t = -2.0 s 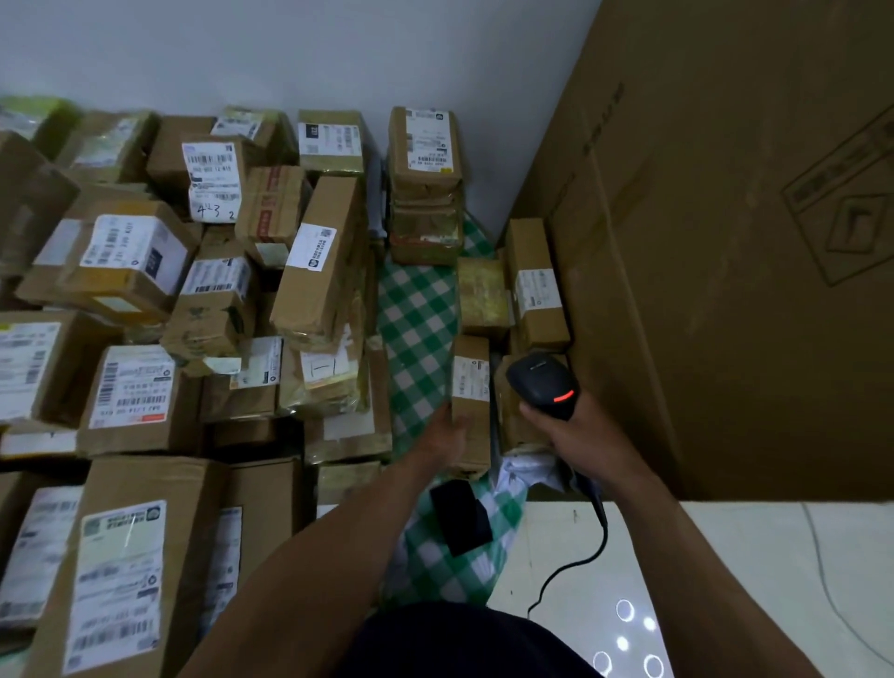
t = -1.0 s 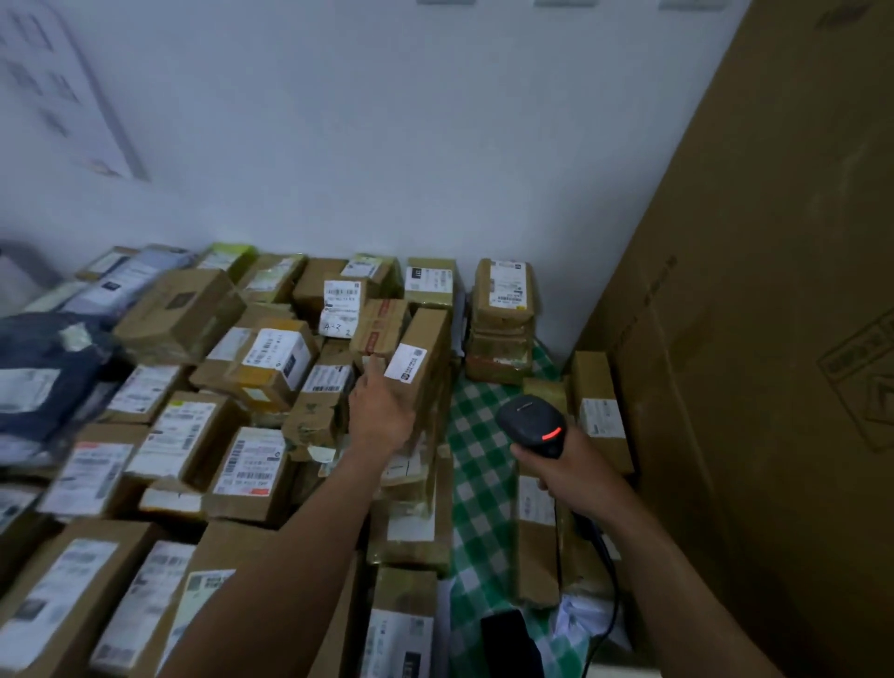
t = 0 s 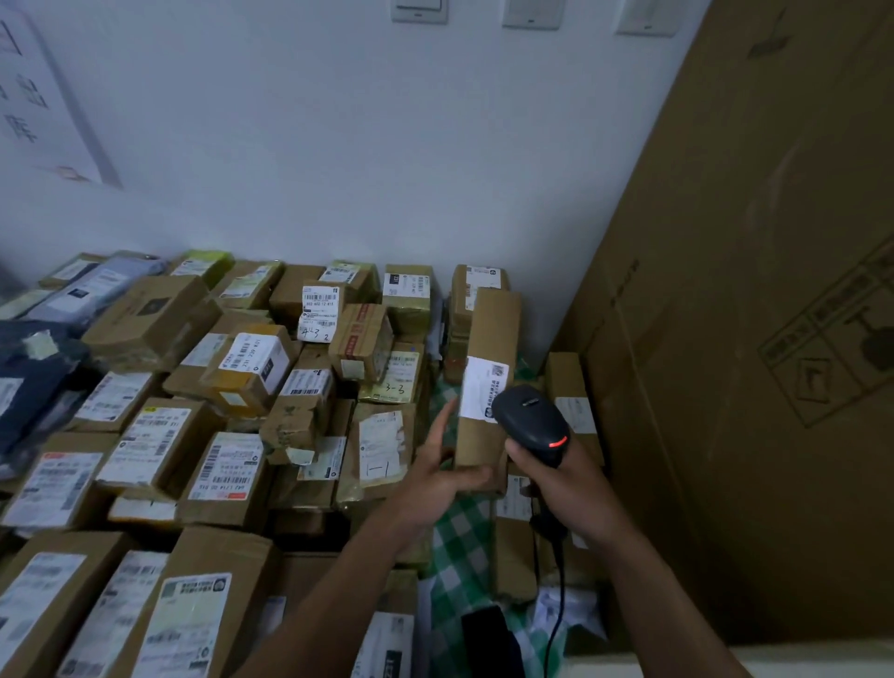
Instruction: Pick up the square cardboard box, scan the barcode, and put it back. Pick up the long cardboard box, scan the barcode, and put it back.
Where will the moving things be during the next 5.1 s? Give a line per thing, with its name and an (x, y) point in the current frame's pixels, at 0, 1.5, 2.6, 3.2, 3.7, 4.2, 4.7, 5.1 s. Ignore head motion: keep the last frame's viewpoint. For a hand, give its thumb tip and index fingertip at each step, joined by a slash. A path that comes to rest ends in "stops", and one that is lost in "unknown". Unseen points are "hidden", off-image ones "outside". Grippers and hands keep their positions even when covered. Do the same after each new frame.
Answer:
black barcode scanner: (532, 424) (534, 423) (597, 451) (618, 439) (597, 440) (577, 423) (550, 380) (552, 388)
long cardboard box: (487, 384) (486, 393) (519, 408) (559, 380) (523, 405) (536, 402) (529, 398) (529, 398)
left hand: (499, 478)/(462, 398) (461, 449)/(439, 383) (553, 461)/(493, 437) (567, 425)/(547, 392) (534, 437)/(515, 410) (546, 422)/(531, 408) (482, 304)/(457, 306) (492, 332)/(445, 306)
right hand: (508, 443)/(518, 410) (510, 439)/(511, 422) (575, 463)/(577, 465) (591, 447)/(593, 452) (574, 449)/(578, 450) (557, 432)/(565, 424) (527, 386)/(542, 379) (532, 395)/(543, 385)

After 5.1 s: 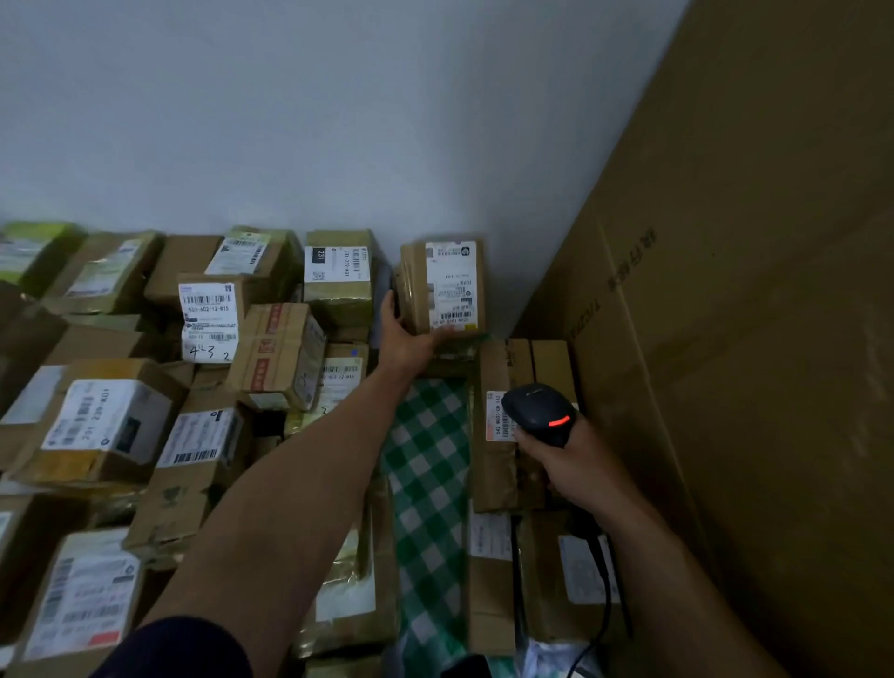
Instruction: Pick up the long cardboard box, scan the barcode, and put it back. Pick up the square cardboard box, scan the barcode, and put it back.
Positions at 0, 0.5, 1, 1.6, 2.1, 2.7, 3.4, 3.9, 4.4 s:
black barcode scanner: (541, 414) (583, 440) (594, 530) (565, 589) (563, 577) (656, 564) (613, 545) (549, 471) (546, 457)
square cardboard box with large white label: (444, 288) (475, 409) (467, 475) (447, 454) (444, 441) (569, 584) (574, 570) stops
square taped box with orange-marked label: (443, 358) (443, 358) (443, 358) (443, 358) (443, 358) (443, 358) (443, 358) (443, 358) (436, 305)
left hand: (456, 331)/(392, 293) (498, 466)/(418, 400) (495, 550)/(394, 460) (479, 516)/(384, 432) (473, 507)/(387, 426) outside/(513, 556) (516, 555)/(516, 546) (436, 374)/(427, 357) (443, 335)/(407, 334)
right hand: (516, 429)/(527, 406) (544, 461)/(560, 429) (552, 559)/(570, 503) (535, 626)/(535, 604) (531, 611)/(532, 583) (616, 591)/(608, 586) (578, 569)/(579, 535) (519, 486)/(525, 473) (521, 472)/(524, 469)

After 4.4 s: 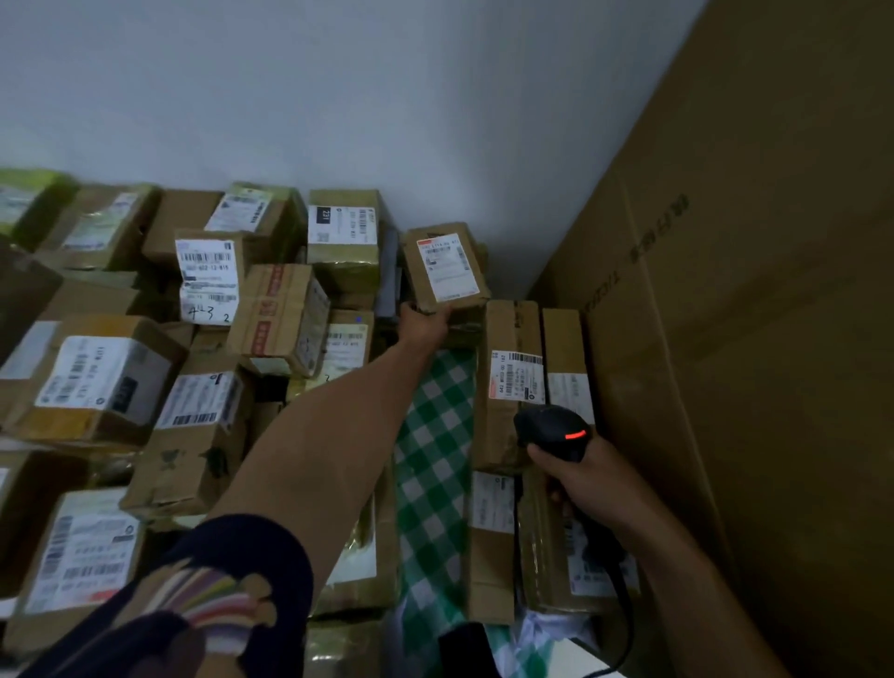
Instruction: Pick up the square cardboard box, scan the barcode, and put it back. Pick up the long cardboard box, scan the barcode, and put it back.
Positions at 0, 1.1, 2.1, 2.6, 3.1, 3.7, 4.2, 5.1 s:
black barcode scanner: (555, 432) (622, 427) (562, 507) (548, 499) (584, 458) (591, 434) (622, 408) (472, 434)
long cardboard box: (511, 383) (511, 383) (511, 383) (511, 383) (511, 383) (511, 383) (421, 403) (294, 416)
square taped box with orange-marked label: (446, 270) (502, 386) (435, 381) (426, 375) (417, 371) (467, 399) (520, 383) (441, 417)
left hand: (451, 304)/(414, 302) (480, 477)/(460, 448) (450, 465)/(391, 395) (436, 455)/(378, 386) (425, 447)/(365, 385) (442, 462)/(440, 430) (466, 460)/(447, 422) (341, 516)/(276, 443)
right hand: (528, 446)/(530, 443) (571, 440)/(584, 415) (521, 542)/(523, 494) (510, 531)/(513, 504) (546, 482)/(547, 454) (530, 478)/(560, 411) (554, 430)/(594, 397) (427, 461)/(487, 434)

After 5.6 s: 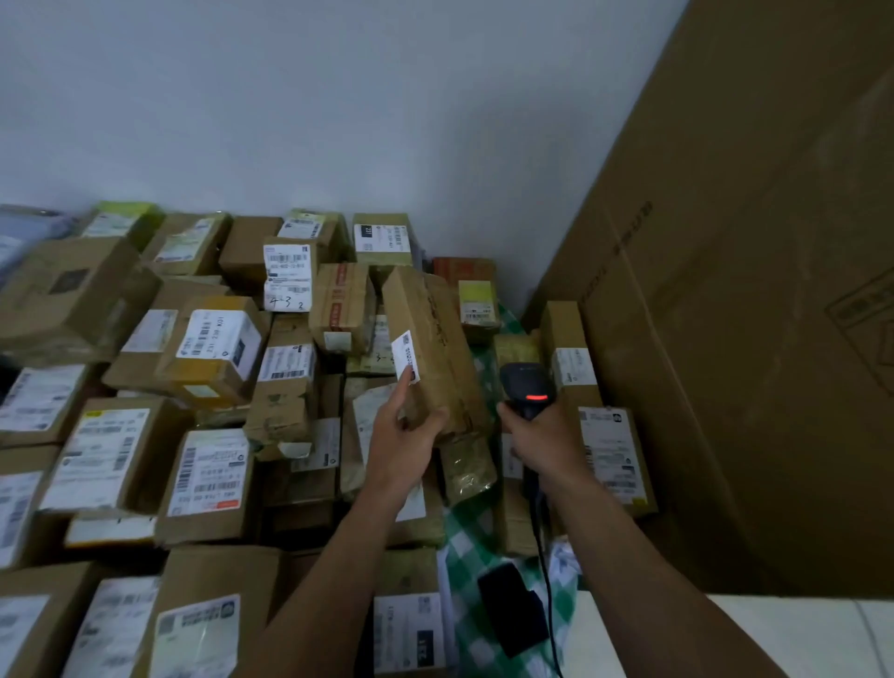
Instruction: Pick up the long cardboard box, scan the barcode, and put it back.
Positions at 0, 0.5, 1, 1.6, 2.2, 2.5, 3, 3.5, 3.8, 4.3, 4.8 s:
black barcode scanner: (528, 389) (603, 392) (595, 380) (568, 372) (570, 375) (570, 376) (571, 372) (572, 371) (580, 368) (589, 339) (586, 335)
long cardboard box: (434, 355) (519, 341) (531, 354) (527, 363) stops
yellow-taped box with red print: (468, 292) (468, 292) (468, 292) (471, 280) (482, 277) (504, 276) (505, 272) (499, 249) (495, 190) (504, 231) (506, 229)
left hand: (445, 407)/(411, 363) (516, 377)/(497, 347) (517, 352)/(515, 340) (464, 320)/(445, 302) (456, 318)/(448, 317) (473, 314)/(463, 310) (497, 331)/(463, 301) (483, 316)/(458, 267) (486, 268)/(441, 222) (487, 310)/(433, 255) (490, 300)/(428, 249)
right hand: (491, 398)/(527, 390) (570, 401)/(596, 392) (571, 393)/(593, 377) (545, 379)/(566, 372) (546, 379)/(562, 379) (551, 384)/(562, 379) (554, 381)/(563, 377) (553, 378)/(563, 374) (562, 376)/(571, 371) (565, 350)/(571, 342) (561, 349)/(568, 340)

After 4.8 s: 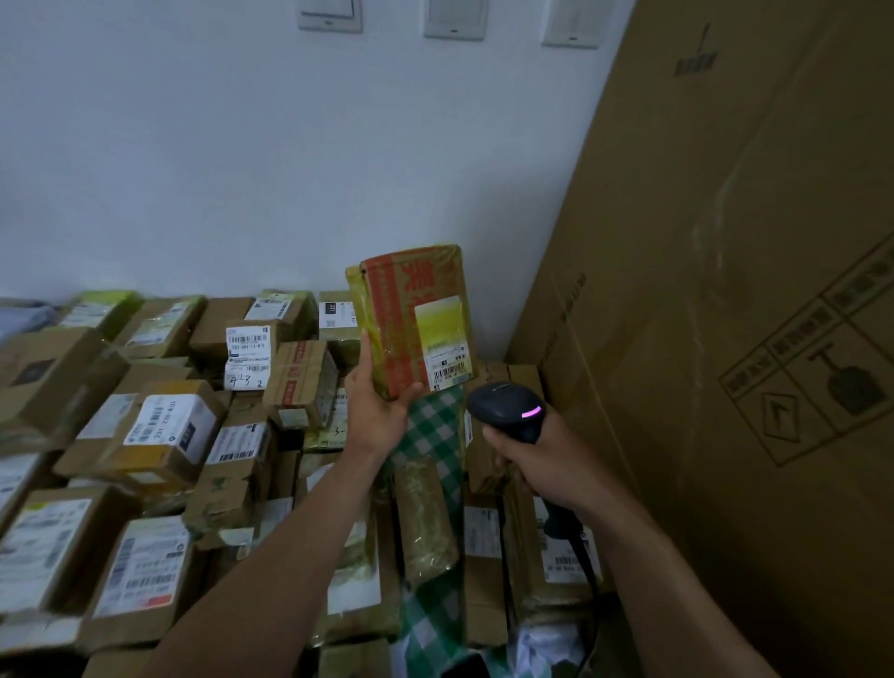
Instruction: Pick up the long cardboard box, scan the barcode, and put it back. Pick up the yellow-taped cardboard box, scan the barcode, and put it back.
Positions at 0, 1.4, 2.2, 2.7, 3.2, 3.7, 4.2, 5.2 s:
black barcode scanner: (507, 411) (523, 405) (502, 412) (507, 404) (514, 405) (516, 405) (514, 473) (439, 564)
square taped box with orange-marked label: (426, 520) (426, 520) (425, 525) (427, 332) (451, 335) stops
yellow-taped box with red print: (412, 320) (455, 358) (448, 397) stops
small taped box with torn label: (328, 489) (328, 489) (328, 489) (328, 489) (328, 489) (328, 489) (328, 489) (338, 534)
left hand: (429, 376)/(371, 330) (449, 389)/(444, 386) (445, 494)/(419, 454) (447, 330)/(398, 298) (447, 331)/(429, 318) (463, 351)/(430, 327) (449, 477)/(450, 476) (381, 566)/(294, 528)
right hand: (484, 426)/(491, 417) (507, 412)/(513, 406) (484, 423)/(493, 411) (490, 417)/(497, 409) (499, 415)/(505, 404) (502, 413)/(508, 406) (494, 490)/(500, 471) (420, 588)/(426, 562)

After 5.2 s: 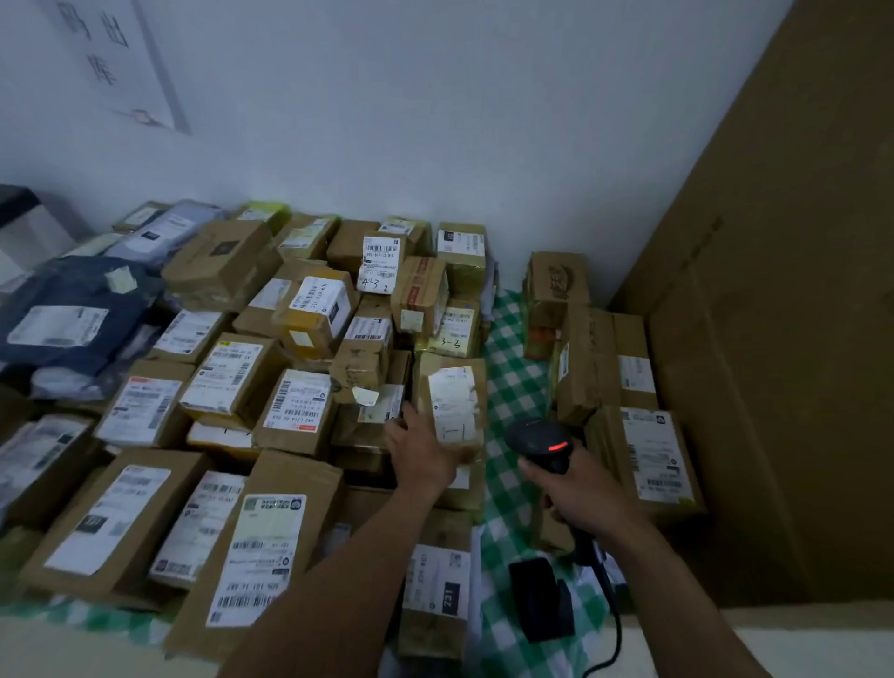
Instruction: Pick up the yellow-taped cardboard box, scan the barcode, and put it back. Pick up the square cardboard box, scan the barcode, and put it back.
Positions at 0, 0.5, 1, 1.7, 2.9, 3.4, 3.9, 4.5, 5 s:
black barcode scanner: (539, 443) (542, 438) (555, 384) (536, 382) (595, 366) (573, 371) (531, 413) (529, 431) (499, 433)
small taped box with torn label: (451, 405) (454, 420) (468, 365) (485, 356) (531, 361) (526, 363) (517, 366) stops
flat cardboard box with white label: (462, 482) (462, 482) (462, 482) (462, 482) (462, 482) (462, 482) (449, 446) (463, 449) (459, 452)
left hand: (477, 449)/(407, 404) (473, 470)/(424, 431) (486, 430)/(435, 361) (495, 411)/(443, 349) (532, 390)/(510, 351) (523, 403)/(507, 363) (469, 473)/(412, 423) (477, 477)/(433, 448) (454, 483)/(425, 450)
right hand: (520, 459)/(528, 439) (517, 450)/(531, 437) (529, 400)/(539, 380) (515, 394)/(523, 414) (573, 375)/(584, 362) (554, 380)/(558, 368) (514, 423)/(521, 403) (512, 446)/(517, 432) (479, 438)/(493, 431)

